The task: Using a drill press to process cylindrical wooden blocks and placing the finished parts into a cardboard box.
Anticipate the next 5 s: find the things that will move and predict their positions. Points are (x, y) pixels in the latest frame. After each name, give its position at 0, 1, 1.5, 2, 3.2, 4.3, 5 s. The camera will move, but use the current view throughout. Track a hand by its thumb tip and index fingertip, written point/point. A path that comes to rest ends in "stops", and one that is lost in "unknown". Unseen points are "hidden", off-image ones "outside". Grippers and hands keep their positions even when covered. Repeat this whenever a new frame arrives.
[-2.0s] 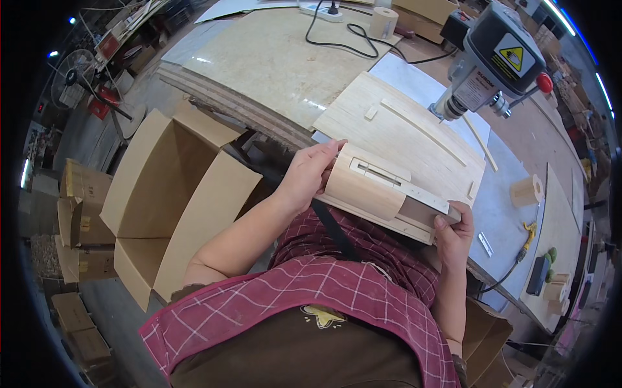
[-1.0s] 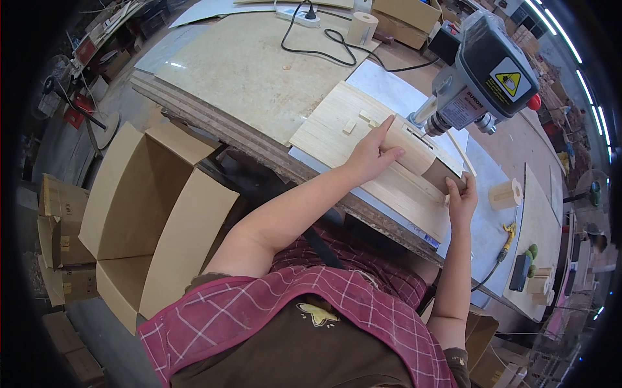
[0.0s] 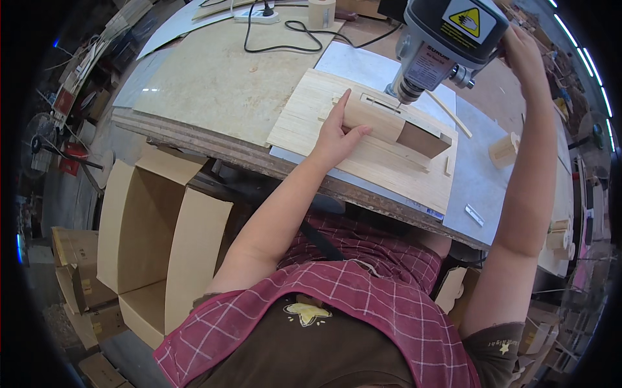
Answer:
grooved wooden cylinder: (375, 115) (372, 117) (373, 119) (388, 126) (393, 127) (390, 125) (333, 188)
wooden drilling jig with slotted guide: (414, 138) (411, 137) (413, 139) (425, 145) (425, 143) (428, 145) (411, 212)
drill press feed lever with red knob: (496, 52) (461, 111) (464, 115) (490, 58) (462, 114) (489, 52) (494, 51)
left hand: (368, 130)/(347, 93) (365, 130)/(345, 93) (366, 131)/(347, 93) (375, 137)/(357, 99) (383, 138)/(363, 102) (381, 138)/(363, 101) (312, 200)/(295, 145)
right hand: (507, 18)/(499, 24) (446, 127)/(446, 131) (446, 130)/(447, 133) (494, 20)/(491, 35) (448, 128)/(448, 130) (500, 31)/(496, 30) (442, 211)/(448, 195)

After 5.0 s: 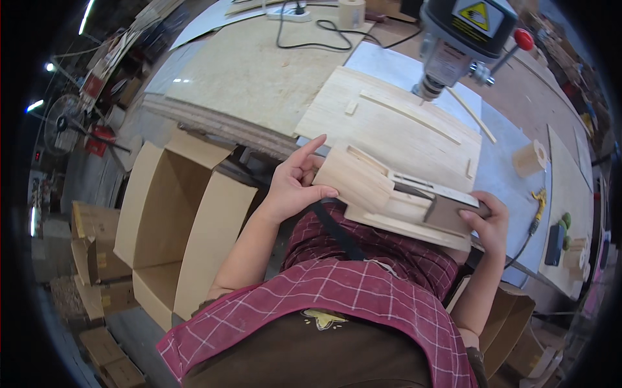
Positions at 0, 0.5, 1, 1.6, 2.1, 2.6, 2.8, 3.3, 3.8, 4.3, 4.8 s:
grooved wooden cylinder: (356, 178) (306, 159) (293, 205) (211, 208) (156, 218) (184, 231) (199, 235) (229, 256) (224, 249) hidden hidden
wooden drilling jig with slotted guide: (432, 211) (479, 205) (519, 211) (514, 214) (510, 216) stops
left hand: (335, 189)/(322, 135) (288, 162)/(303, 164) (278, 177)/(301, 173) (189, 201)/(211, 175) (153, 224)/(156, 220) (183, 234)/(182, 237) (198, 240)/(196, 240) (231, 264)/(223, 262) (208, 229)/(210, 232) (252, 218)/(253, 211) (298, 230)/(306, 211)
right hand: (463, 213)/(470, 198) (520, 215)/(524, 205) (543, 225)/(547, 222) unknown

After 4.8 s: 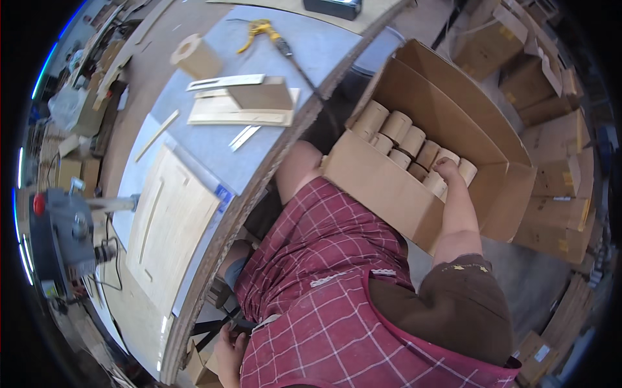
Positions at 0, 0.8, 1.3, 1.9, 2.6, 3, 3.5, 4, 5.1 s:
wooden drilling jig with slotted guide: (248, 101) (248, 101) (248, 101) (248, 101) (248, 101) (257, 89) (191, 78) (186, 230) (174, 242)
grooved wooden cylinder: (445, 160) (445, 169) (446, 165) (355, 138) (194, 295) (177, 317) (165, 331) (155, 314) (155, 292)
left hand: (243, 338)/(230, 326) (233, 333)/(220, 317) (236, 329)/(221, 315) (227, 282)/(194, 254) (217, 311)/(179, 286) (177, 322)/(165, 309) (162, 336)/(157, 325) (146, 315)/(146, 307) (159, 296)/(146, 282)
right hand: (432, 167)/(438, 162) (430, 171)/(450, 176) (437, 168)/(454, 173) (385, 166)/(367, 121) (221, 290)/(180, 273) (267, 85)/(266, 58) (210, 40)/(201, 21) (177, 217)/(163, 211) (177, 222)/(164, 214)

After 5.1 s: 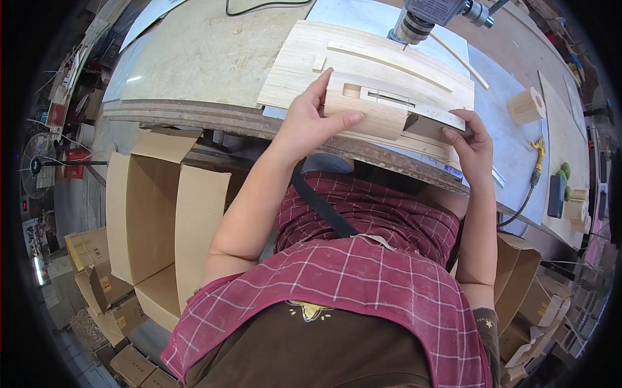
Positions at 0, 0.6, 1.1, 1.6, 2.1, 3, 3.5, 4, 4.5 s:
wooden drilling jig with slotted guide: (420, 125) (431, 117) (431, 88) (429, 89) (431, 88) (430, 88) (427, 86) (428, 86) (449, 97)
grooved wooden cylinder: (365, 108) (383, 97) (388, 65) (384, 65) (382, 63) (382, 63) (382, 63) (380, 63) (405, 72)
drill press feed lever with red knob: (499, 6) (499, 6) (499, 6) outside hidden (500, 28) (484, 54) (527, 11) outside
left hand: (362, 114)/(334, 71) (375, 119)/(343, 70) (381, 84)/(351, 44) (382, 89)/(349, 41) (381, 87)/(347, 39) (380, 87)/(347, 40) (381, 86)/(348, 39) (378, 86)/(345, 40) (404, 96)/(371, 49)
right hand: (445, 132)/(450, 116) (442, 120)/(452, 106) (444, 92)/(453, 80) (451, 88)/(469, 64) unknown

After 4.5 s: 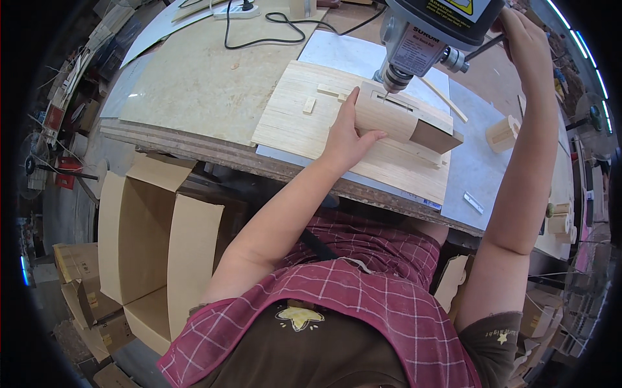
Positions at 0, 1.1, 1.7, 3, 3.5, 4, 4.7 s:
wooden drilling jig with slotted guide: (426, 134) (423, 130) (428, 135) (391, 220) (396, 217) (409, 161) (408, 125)
grooved wooden cylinder: (386, 113) (389, 114) (388, 112) (283, 198) (343, 203) (362, 142) (368, 105)
drill press feed lever with red knob: (492, 44) (454, 106) (490, 40) (493, 33) stops
left hand: (385, 135)/(356, 92) (385, 136)/(357, 91) (383, 135)/(355, 91) (263, 177)/(257, 162) (304, 176)/(316, 170) (352, 158)/(334, 112) (361, 123)/(335, 86)
right hand: (507, 14)/(502, 32) (434, 121)/(438, 118) (500, 3)/(494, 20) (429, 233)/(437, 214) (416, 218)/(426, 203) (422, 164)/(436, 152) (420, 129)/(434, 118)

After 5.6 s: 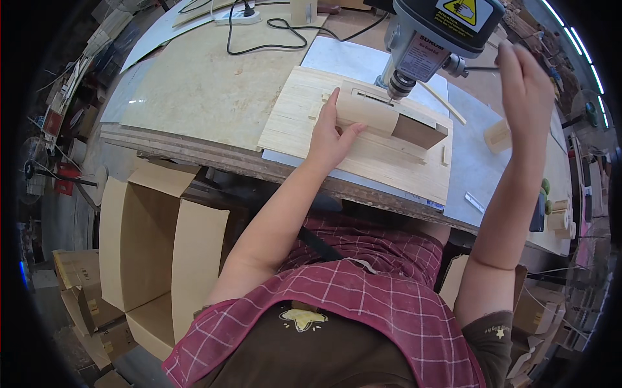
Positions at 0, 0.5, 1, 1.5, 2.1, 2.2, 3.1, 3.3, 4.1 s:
wooden drilling jig with slotted guide: (409, 130) (406, 129) (409, 132) (421, 135) (426, 139) (426, 138) (426, 139) (426, 139) (421, 149)
grooved wooden cylinder: (367, 111) (365, 111) (367, 114) (380, 114) (388, 117) (388, 117) (389, 118) (387, 118) (381, 128)
drill press feed lever with red knob: (491, 69) (459, 104) (459, 105) (484, 43) (480, 79) (475, 84) (465, 100) (484, 61) (482, 36)
left hand: (362, 128)/(336, 93) (360, 128)/(334, 93) (361, 129)/(336, 94) (373, 131)/(348, 94) (381, 136)/(355, 97) (381, 136)/(355, 97) (382, 137)/(356, 98) (380, 136)/(355, 98) (365, 151)/(349, 109)
right hand: (501, 43)/(500, 52) (448, 118)/(448, 120) (448, 117)/(448, 120) (492, 11)/(486, 23) (491, 68)/(491, 77) (483, 84)/(484, 94) (461, 111)/(462, 112) (498, 36)/(495, 45) (430, 150)/(434, 139)

